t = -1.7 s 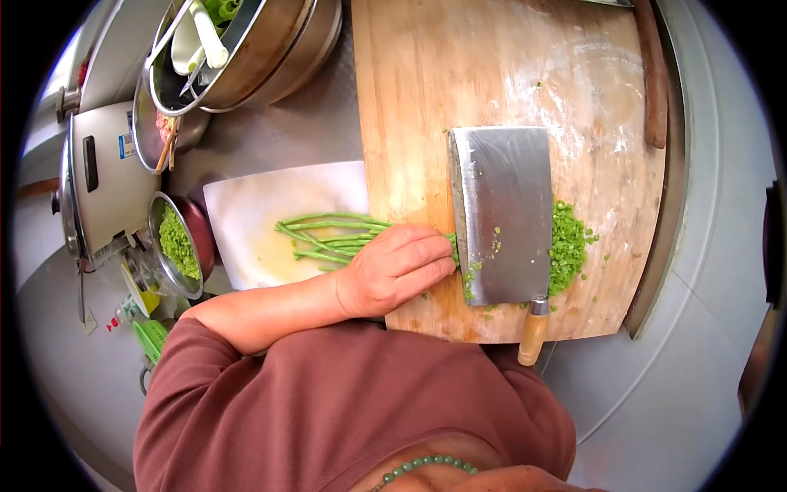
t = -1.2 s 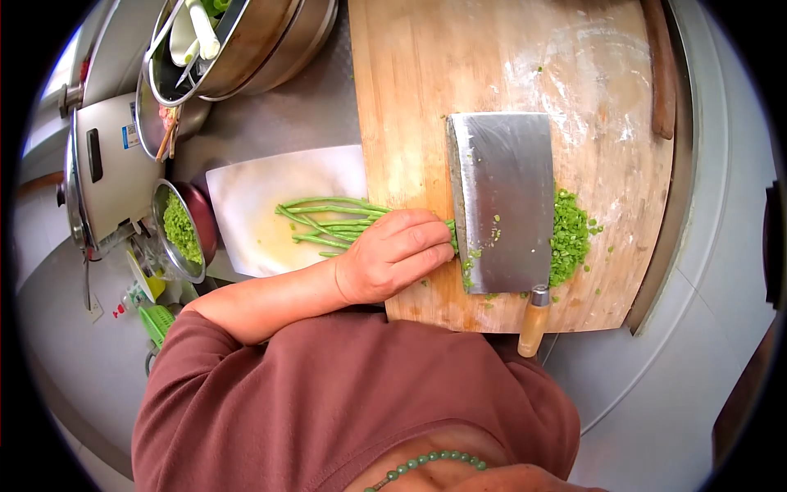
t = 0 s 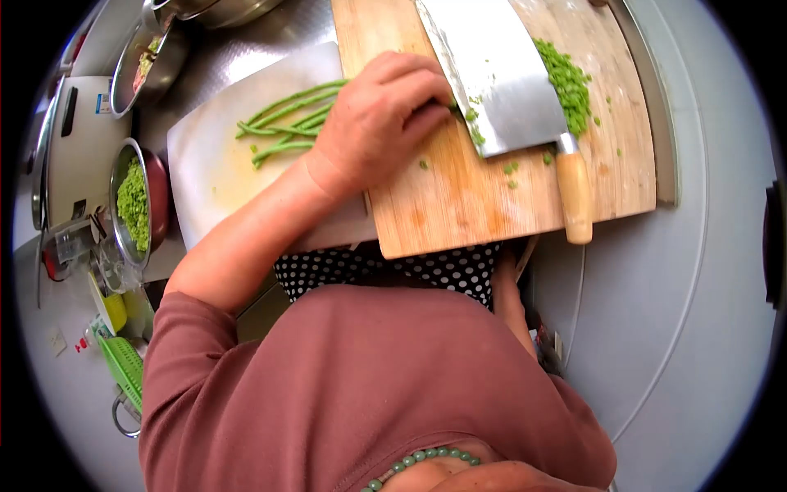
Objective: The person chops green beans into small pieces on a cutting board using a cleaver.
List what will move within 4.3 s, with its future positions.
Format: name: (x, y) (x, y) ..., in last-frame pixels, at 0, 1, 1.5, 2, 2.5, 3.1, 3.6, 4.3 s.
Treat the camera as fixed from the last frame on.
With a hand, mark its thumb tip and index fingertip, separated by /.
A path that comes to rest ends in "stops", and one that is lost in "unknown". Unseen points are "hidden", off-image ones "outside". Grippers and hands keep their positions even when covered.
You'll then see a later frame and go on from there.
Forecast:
cleaver with wooden handle: (504, 84) (504, 84) (504, 84) (504, 84) (509, 69) (512, 60) (489, 55) (498, 62)
bunch of long green beans: (317, 118) (319, 110) (315, 112) (307, 128) (304, 123) (301, 125) (311, 122) (319, 122)
left hand: (437, 108)/(442, 96) (436, 110)/(446, 91) (439, 110)/(444, 94) (442, 112)/(440, 97) (451, 113)/(447, 96) (433, 127)/(418, 102) (440, 117)/(430, 101) (456, 109)/(454, 91)
right hand: (494, 249)/(500, 237) (380, 251)/(386, 241) (394, 257)/(397, 249) (374, 241)/(375, 232) (556, 176)/(587, 146) (589, 160)/(600, 108) (502, 147)/(530, 106) (521, 157)/(516, 127)

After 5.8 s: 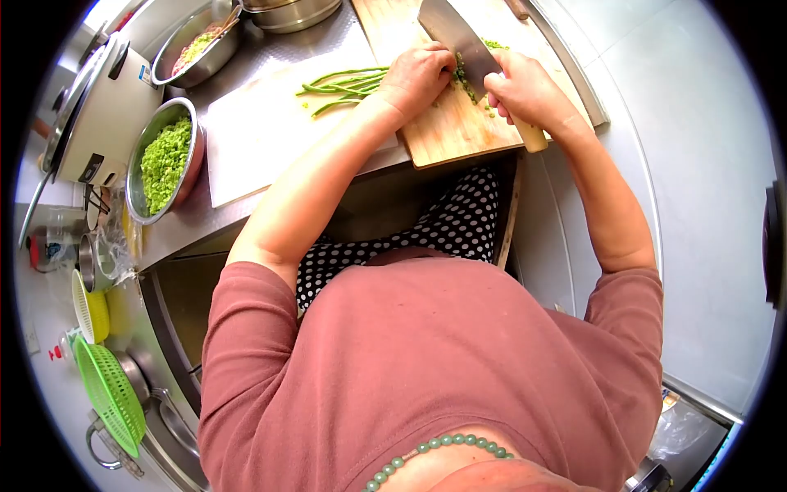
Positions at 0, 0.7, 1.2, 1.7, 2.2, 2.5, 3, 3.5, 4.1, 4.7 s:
right hand: (493, 79)/(489, 82) (488, 79)/(490, 85) (491, 73)/(490, 78) (501, 90)/(502, 94) (484, 70)/(483, 74) (489, 69)/(485, 74) (501, 88)/(501, 93) (481, 69)/(486, 81) (496, 80)/(496, 83) (500, 87)/(503, 97)

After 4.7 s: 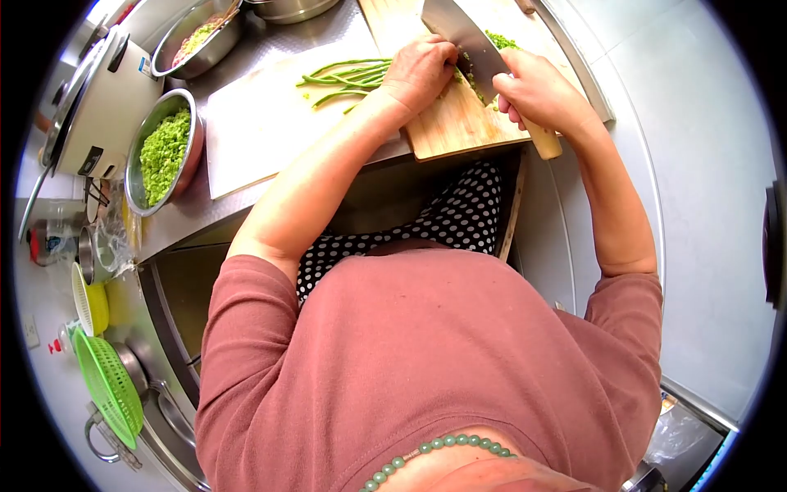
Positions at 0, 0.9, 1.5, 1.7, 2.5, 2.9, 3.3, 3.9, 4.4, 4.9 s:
cleaver with wooden handle: (471, 47) (503, 48) (496, 44) (498, 45) (484, 40) (486, 41) (492, 50) (482, 41) (486, 44) (499, 56)
bunch of long green beans: (368, 76) (376, 73) (387, 71) stops
left hand: (449, 65)/(452, 58) (460, 63)/(462, 57) (470, 63)/(470, 58) stops
right hand: (505, 80)/(508, 91) (531, 75)/(528, 79) (518, 65)/(519, 74) (526, 73)/(524, 80) (507, 65)/(509, 71) (512, 70)/(510, 77) (523, 83)/(522, 92) (508, 68)/(510, 76) (510, 71)/(513, 79) (531, 91)/(532, 98)

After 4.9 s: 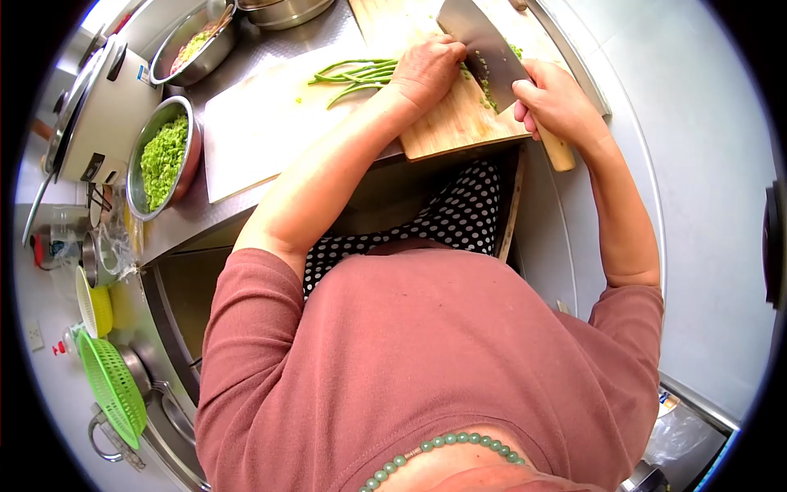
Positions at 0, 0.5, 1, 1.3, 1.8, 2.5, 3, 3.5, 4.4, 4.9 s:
cleaver with wooden handle: (486, 53) (467, 38) (465, 37) (471, 38) (474, 40) (469, 34) (477, 41) stops
right hand: (520, 86)/(521, 94) (494, 61)/(496, 73) (493, 61)/(490, 66) (502, 75)/(495, 81) (506, 75)/(508, 85) (494, 59)/(495, 68) (507, 81)/(506, 91) (498, 61)/(500, 67) (503, 76)/(504, 84) (501, 70)/(504, 82)

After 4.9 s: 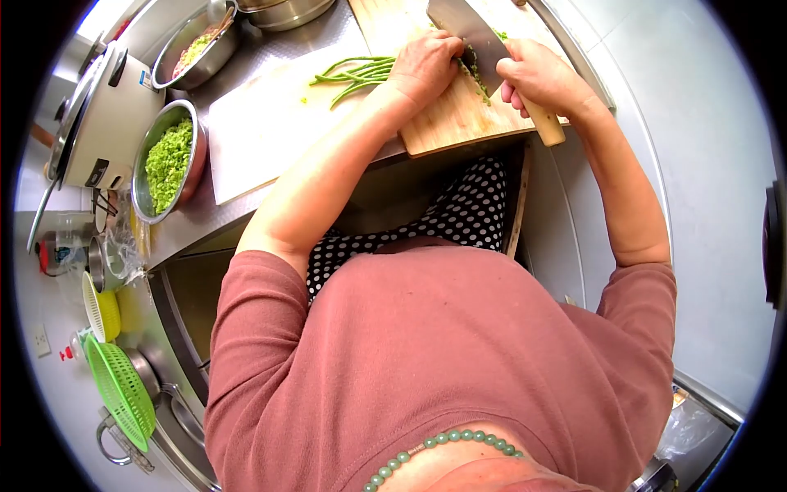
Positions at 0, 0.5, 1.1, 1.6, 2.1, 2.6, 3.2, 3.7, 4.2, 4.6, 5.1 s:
right hand: (504, 65)/(507, 77) (496, 58)/(494, 62) (508, 77)/(504, 83) (490, 53)/(493, 59) (500, 52)/(501, 56) (500, 54)/(497, 56) (510, 70)/(507, 76) (494, 54)/(496, 58) (509, 78)/(505, 84) (509, 74)/(507, 84) (492, 52)/(493, 58)

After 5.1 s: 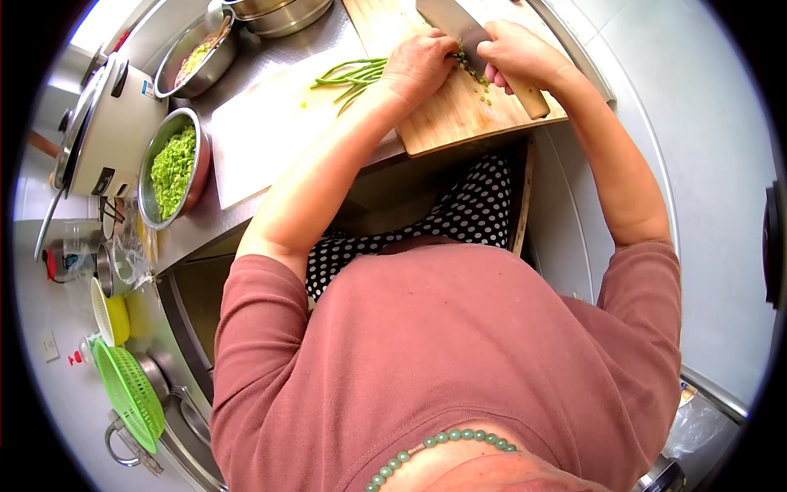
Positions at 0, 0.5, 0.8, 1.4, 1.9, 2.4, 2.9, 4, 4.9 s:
cleaver with wooden handle: (459, 26) (471, 36) (471, 37) (461, 27) (474, 35) (470, 36) (461, 25) (455, 27) (470, 29)
right hand: (485, 49)/(487, 55) (501, 67)/(499, 75) (501, 68)/(501, 75) (488, 49)/(489, 53) (503, 70)/(503, 77) (501, 69)/(500, 77) (490, 52)/(492, 58) (487, 55)/(490, 64) (500, 59)/(498, 64)

